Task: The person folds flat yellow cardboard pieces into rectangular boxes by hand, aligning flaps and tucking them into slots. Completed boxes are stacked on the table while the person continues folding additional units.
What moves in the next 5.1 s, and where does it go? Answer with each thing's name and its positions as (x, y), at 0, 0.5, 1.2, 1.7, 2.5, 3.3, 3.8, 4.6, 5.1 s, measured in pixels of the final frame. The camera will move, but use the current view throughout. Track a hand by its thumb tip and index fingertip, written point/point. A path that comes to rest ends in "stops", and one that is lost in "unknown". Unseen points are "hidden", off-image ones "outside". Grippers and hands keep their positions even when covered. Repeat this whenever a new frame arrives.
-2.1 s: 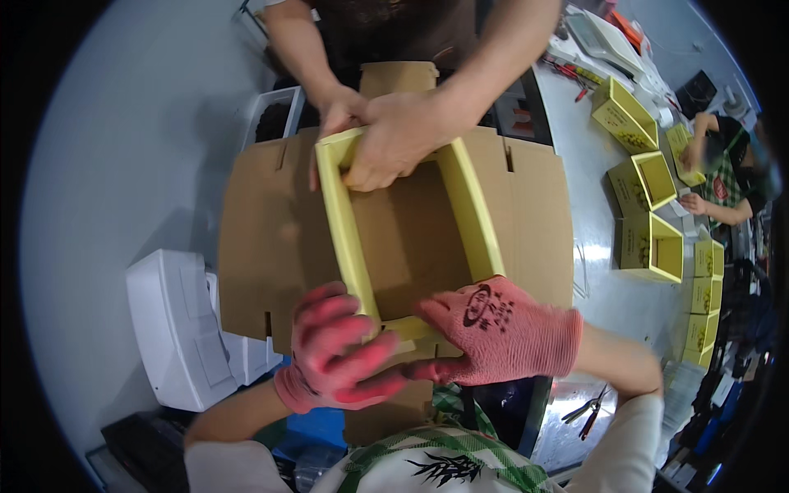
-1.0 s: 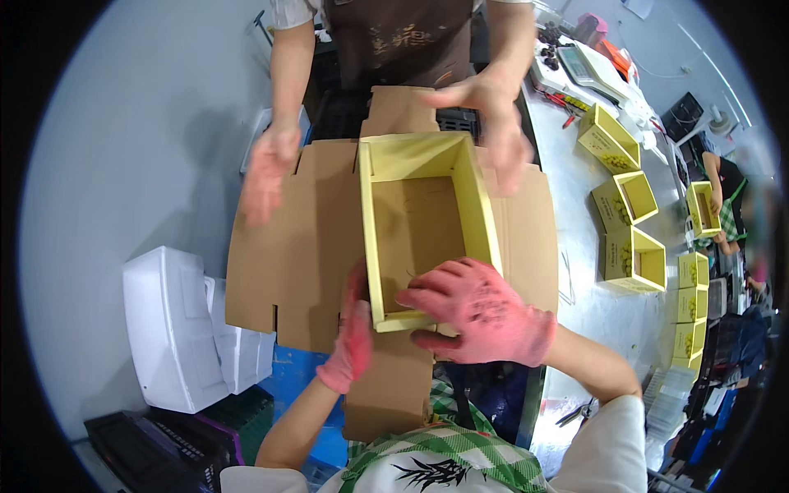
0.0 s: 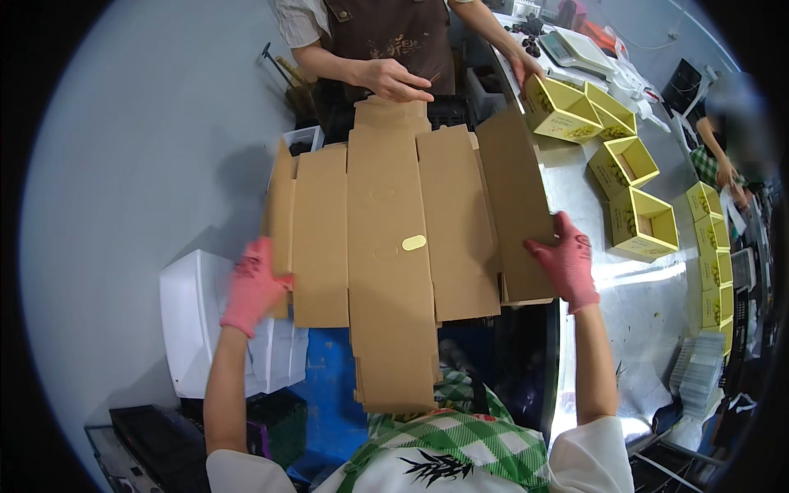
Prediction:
yellow cardboard box: (392, 240) (391, 241) (399, 236) (405, 235) (416, 214) (416, 204) stops
left hand: (294, 276)/(275, 252) (324, 278)/(290, 269) (356, 340)/(370, 291) (363, 306)/(360, 280) (431, 271)/(403, 233) (402, 248)/(381, 215) (424, 274)/(400, 256) (456, 282)/(470, 273) (458, 272)/(472, 262)
right hand: (525, 247)/(540, 228) (465, 271)/(504, 236) (462, 270)/(447, 246) (458, 310)/(461, 275) (482, 351)/(451, 340) (449, 238)/(455, 187) (469, 263)/(454, 237) (456, 269)/(463, 209) (456, 265)/(461, 205)

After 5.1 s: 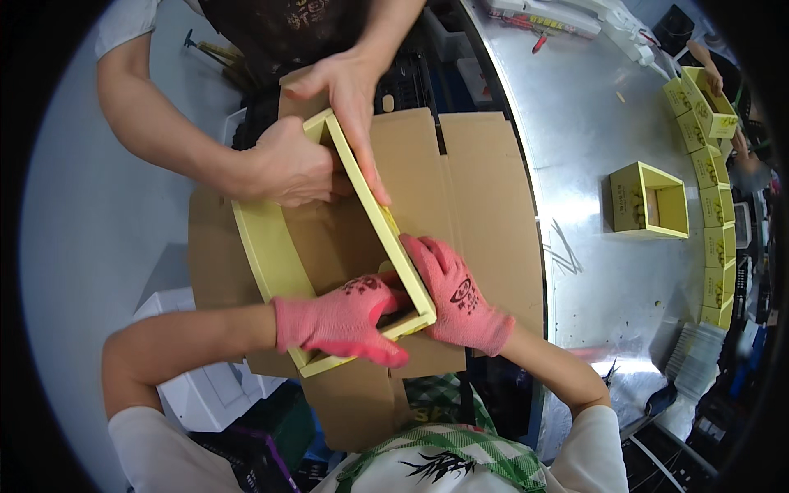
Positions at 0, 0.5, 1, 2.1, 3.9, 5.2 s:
yellow cardboard box: (335, 240) (331, 242) (330, 236) (678, 108) stops
yellow cardboard box: (450, 197) (450, 197) (450, 197) (334, 266) (322, 292) (338, 216)
left hand: (402, 352)/(426, 320) (287, 362)/(266, 320) (301, 326)/(308, 275) (219, 298)/(205, 291) (305, 417)/(304, 371) (365, 299)/(318, 276)
right hand: (409, 311)/(408, 233) (388, 359)/(359, 310) (387, 377)/(347, 334) (509, 288)/(539, 260) (432, 352)/(381, 334) (436, 388)/(402, 385)

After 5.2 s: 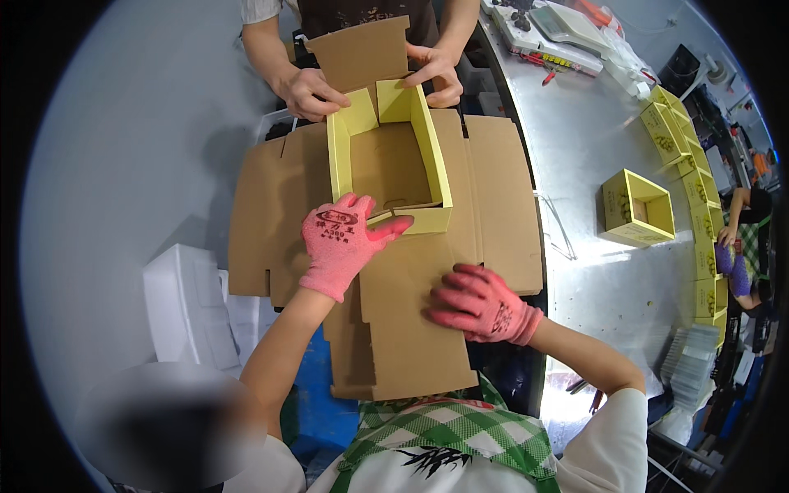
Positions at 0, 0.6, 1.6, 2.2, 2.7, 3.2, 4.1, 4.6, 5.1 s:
yellow cardboard box: (391, 166) (400, 174) (365, 217) (357, 218) (447, 197) (483, 196) (636, 113) stops
yellow cardboard box: (284, 216) (284, 216) (284, 216) (284, 216) (284, 216) (284, 216) (372, 221) (375, 221) (375, 233)
left hand: (403, 232)/(367, 210) (356, 203)/(326, 164) (431, 247)/(445, 241) (425, 243)/(429, 241) (318, 252)/(306, 215) (346, 228)/(351, 200) (256, 241)/(232, 239) (260, 254)/(233, 236) (307, 265)/(276, 261)
right hand: (452, 329)/(425, 313) (423, 193)/(433, 146) (424, 233)/(439, 185) (422, 245)/(441, 167) (395, 268)/(393, 252) (397, 267)/(381, 265) (518, 253)/(550, 234) (506, 247)/(528, 226) (461, 260)/(499, 223)

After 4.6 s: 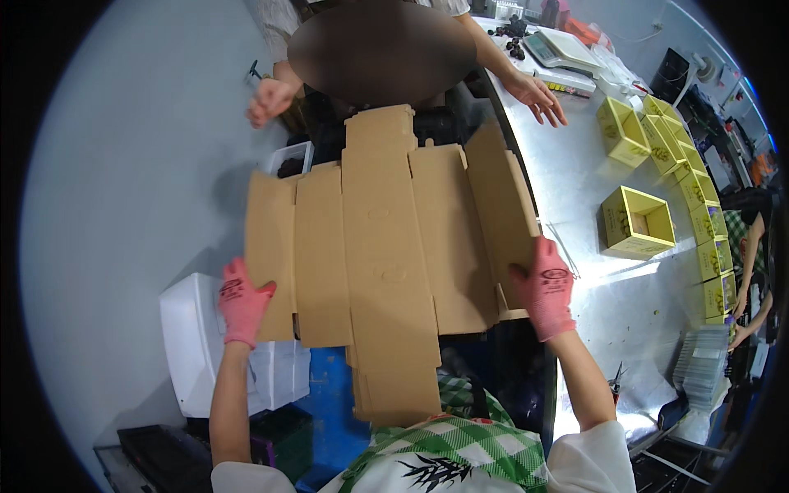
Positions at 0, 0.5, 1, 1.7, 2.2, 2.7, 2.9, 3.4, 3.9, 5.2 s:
yellow cardboard box: (388, 253) (387, 265) (388, 245) (396, 235) (401, 234) (402, 239) (398, 237) (392, 226) (405, 205) (383, 221)
left hand: (280, 284)/(254, 267) (325, 294)/(294, 291) (373, 309)/(368, 259) (395, 296)/(388, 268) (414, 300)/(390, 278) (367, 287)/(374, 260) (370, 281)/(359, 242) (392, 305)/(379, 274) (434, 307)/(450, 298) (341, 284)/(336, 250)
right hand: (510, 270)/(529, 249) (469, 285)/(502, 249) (447, 287)/(445, 250) (435, 297)/(450, 274) (474, 347)/(445, 338) (447, 267)/(452, 238) (437, 264)/(457, 217) (452, 286)/(434, 260) (436, 295)/(453, 234) (401, 323)/(391, 277)

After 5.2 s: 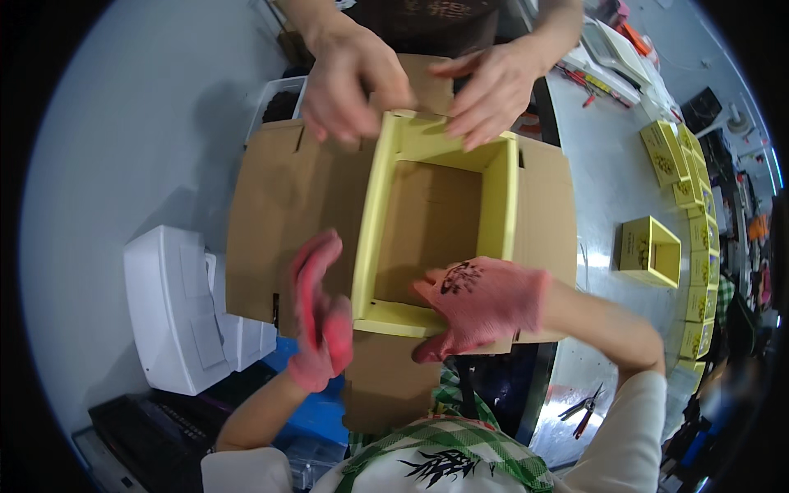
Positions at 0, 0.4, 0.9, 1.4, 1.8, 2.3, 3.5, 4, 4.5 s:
yellow cardboard box: (434, 228) (423, 221) (428, 220) (649, 165) stops
yellow cardboard box: (314, 216) (314, 216) (314, 216) (314, 216) (371, 265) (386, 280) (409, 246) (420, 241) (430, 213)
left hand: (357, 301)/(354, 251) (342, 278)/(367, 244) (347, 273)/(360, 235) (273, 260)/(239, 236) (250, 248)/(227, 242) (232, 256)/(202, 234) (350, 282)/(328, 212) (336, 355)/(363, 312) (429, 314)/(435, 264)
right hand: (428, 354)/(414, 282) (442, 361)/(385, 304) (447, 351)/(379, 307) (521, 297)/(556, 247) (551, 299)/(565, 284) (551, 301)/(581, 287) (491, 270)/(518, 229) (504, 336)/(481, 314) (455, 302)/(479, 292)

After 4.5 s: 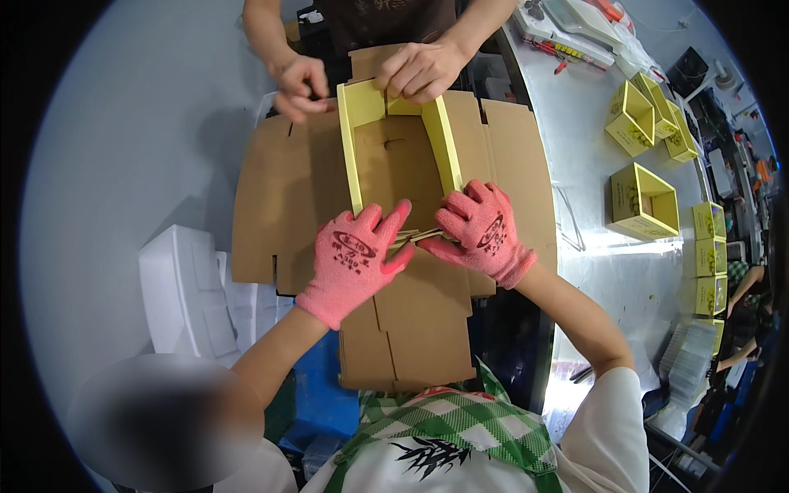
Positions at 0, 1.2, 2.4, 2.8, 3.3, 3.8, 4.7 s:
yellow cardboard box: (398, 166) (400, 174) (403, 174) (395, 182) (396, 161) (408, 176) (420, 177)
left hand: (406, 256)/(403, 204) (361, 232)/(366, 196) (445, 268)/(458, 259) (432, 269)/(429, 270) (443, 242)/(437, 221) (323, 199)/(354, 181) (336, 199)/(356, 187)
right hand: (428, 241)/(447, 226) (458, 222)/(483, 180) (447, 237)/(469, 195) (432, 244)/(455, 171) (448, 253)/(433, 186) (397, 289)/(380, 252) (417, 279)/(374, 258)

